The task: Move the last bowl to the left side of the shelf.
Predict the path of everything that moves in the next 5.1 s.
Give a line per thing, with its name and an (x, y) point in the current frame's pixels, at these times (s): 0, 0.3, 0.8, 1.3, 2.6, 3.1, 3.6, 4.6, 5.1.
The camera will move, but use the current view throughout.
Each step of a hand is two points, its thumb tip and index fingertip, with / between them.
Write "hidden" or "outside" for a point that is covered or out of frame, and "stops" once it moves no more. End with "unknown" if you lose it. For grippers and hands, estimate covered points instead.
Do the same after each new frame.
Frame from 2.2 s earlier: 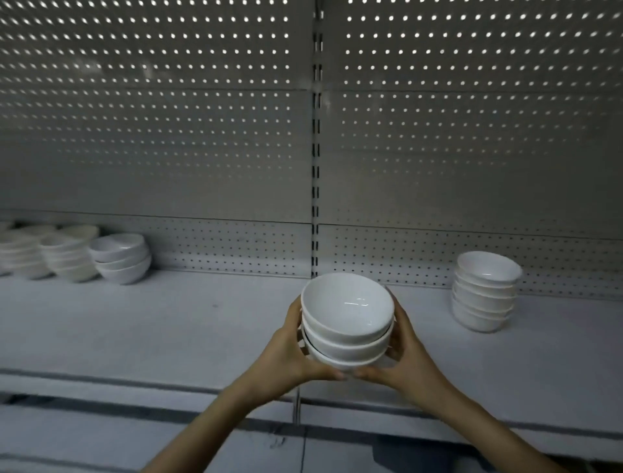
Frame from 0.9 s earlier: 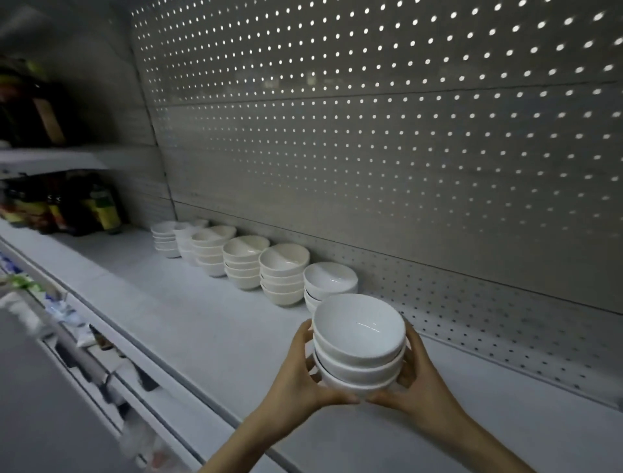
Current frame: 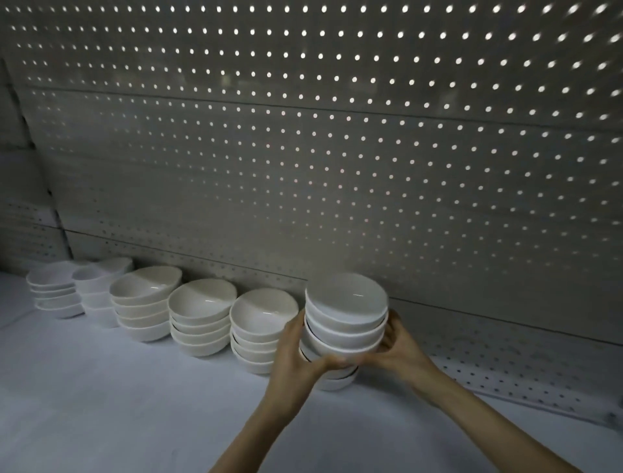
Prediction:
left hand: (349, 358)/(319, 304) (347, 362)/(315, 307) (356, 362)/(308, 314) (352, 364)/(309, 318) (326, 379)/(307, 337) outside/(427, 436) outside outside outside
right hand: (353, 369)/(366, 306) (350, 367)/(362, 311) (353, 360)/(361, 313) (347, 365)/(355, 314) (415, 399)/(428, 353) outside unknown

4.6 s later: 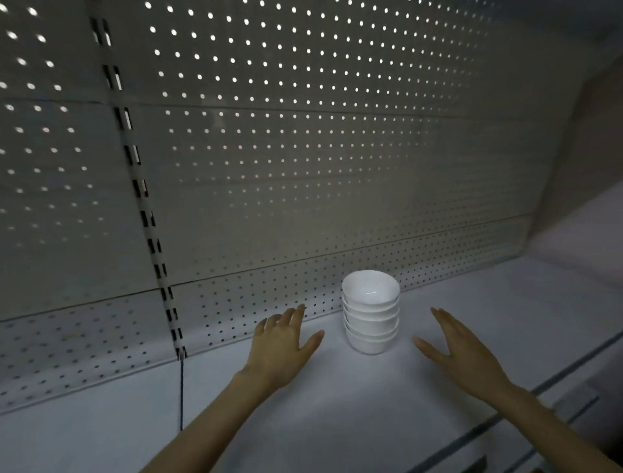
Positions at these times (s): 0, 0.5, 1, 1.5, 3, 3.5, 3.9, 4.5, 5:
stack of four small white bowls: (371, 311) (374, 308) (369, 307) (366, 308) (134, 461) outside outside outside outside
left hand: (323, 329)/(301, 299) (382, 342)/(332, 292) (398, 337)/(348, 287) (396, 339)/(346, 291) outside/(51, 447) outside outside outside outside
right hand: (417, 341)/(432, 305) (401, 330)/(394, 281) (387, 341)/(377, 288) (382, 337)/(373, 296) outside/(174, 383) outside outside outside outside

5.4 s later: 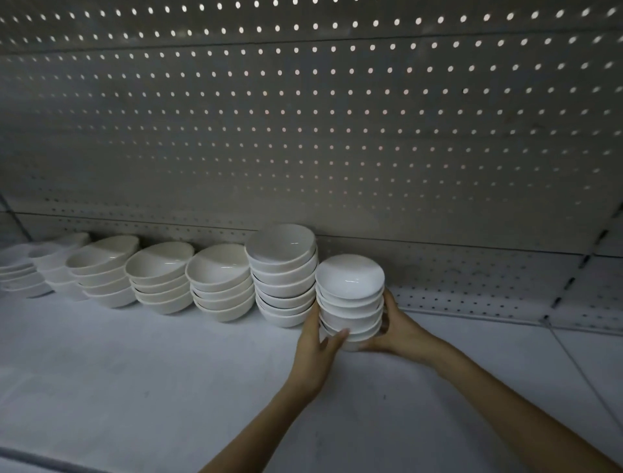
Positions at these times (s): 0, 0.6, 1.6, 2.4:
right hand: (354, 350)/(366, 278) (354, 324)/(370, 279) (343, 305)/(364, 271) (347, 303)/(362, 275)

